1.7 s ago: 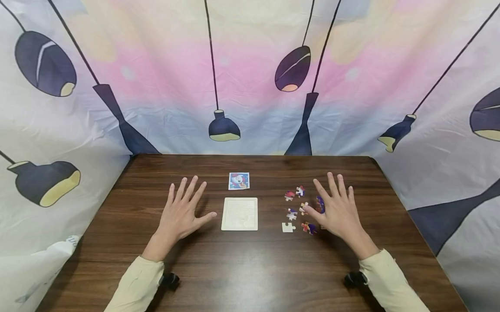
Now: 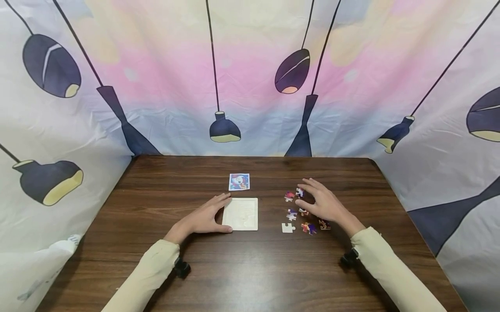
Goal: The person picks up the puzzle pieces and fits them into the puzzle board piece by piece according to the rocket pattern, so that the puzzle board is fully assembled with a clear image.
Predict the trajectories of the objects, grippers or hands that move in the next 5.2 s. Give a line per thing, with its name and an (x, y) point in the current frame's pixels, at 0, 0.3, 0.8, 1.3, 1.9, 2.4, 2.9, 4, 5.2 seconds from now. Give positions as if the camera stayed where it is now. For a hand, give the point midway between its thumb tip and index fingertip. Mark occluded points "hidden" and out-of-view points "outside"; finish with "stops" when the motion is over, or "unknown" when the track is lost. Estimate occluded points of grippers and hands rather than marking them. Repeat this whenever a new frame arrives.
red and pink puzzle piece: (290, 197) (290, 197) (290, 197) (289, 196) (288, 197) (279, 193) (265, 193) (240, 202) (234, 204)
right hand: (291, 194) (287, 195) (284, 197) (284, 196) (283, 197) (275, 193) (260, 194) (234, 203) (230, 205)

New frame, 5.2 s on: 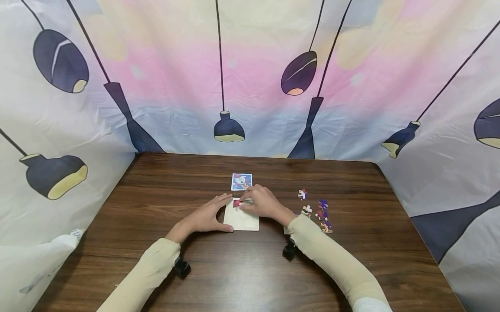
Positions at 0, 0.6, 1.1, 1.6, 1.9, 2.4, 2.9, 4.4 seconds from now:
right hand: (232, 205) (229, 204) (246, 193) (276, 187) (292, 188) (297, 194) (295, 195) (300, 195)

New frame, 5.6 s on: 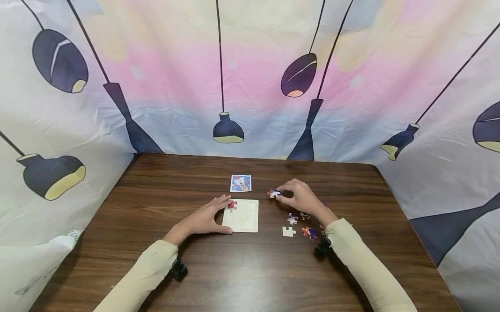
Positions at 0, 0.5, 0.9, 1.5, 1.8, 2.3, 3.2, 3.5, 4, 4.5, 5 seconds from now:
white, red and blue puzzle piece: (274, 194) (261, 196) (251, 201) (242, 204) stops
right hand: (270, 195) (257, 197) (247, 201) (238, 205) (236, 206) (235, 207) (248, 201) (263, 197) (300, 194) (319, 199) (320, 204)

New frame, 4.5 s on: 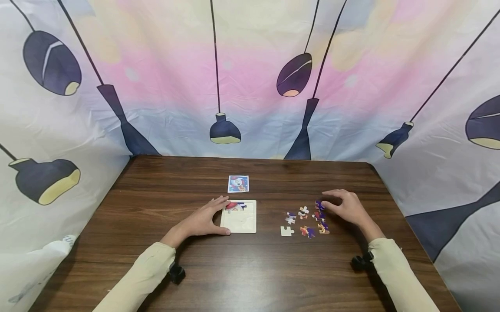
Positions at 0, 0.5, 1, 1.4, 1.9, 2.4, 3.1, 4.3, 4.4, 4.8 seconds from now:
dark purple puzzle piece: (320, 205) (320, 205) (319, 204) (319, 203) (310, 197) (294, 196) (268, 199) (248, 206) stops
right hand: (316, 198) (317, 203) (316, 205) (315, 204) (306, 196) (289, 195) (264, 199) (243, 207) stops

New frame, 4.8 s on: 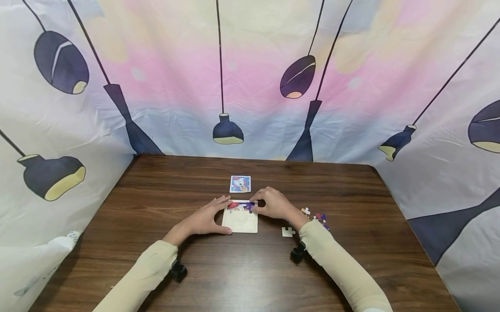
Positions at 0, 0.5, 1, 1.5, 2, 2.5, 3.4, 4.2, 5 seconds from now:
white and lavender puzzle piece: (292, 219) (292, 219) (292, 219) (292, 219) (292, 219) (292, 219) (288, 215) (286, 211) (285, 211)
right hand: (244, 207) (243, 208) (243, 208) (243, 207) (261, 201) (280, 207) (283, 215) stops

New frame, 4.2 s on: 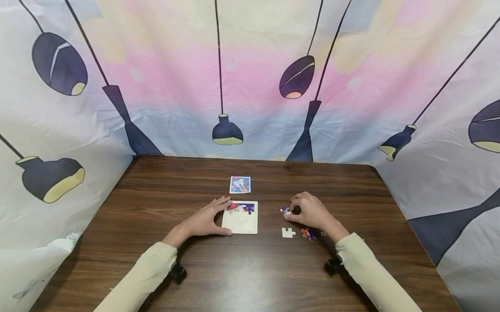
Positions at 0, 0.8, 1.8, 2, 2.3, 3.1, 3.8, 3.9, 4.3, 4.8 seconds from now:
white and lavender puzzle piece: (286, 211) (285, 212) (255, 213) (247, 213) (238, 212) (231, 214) stops
right hand: (282, 217) (280, 214) (248, 214) (242, 214) (233, 214) (225, 216) stops

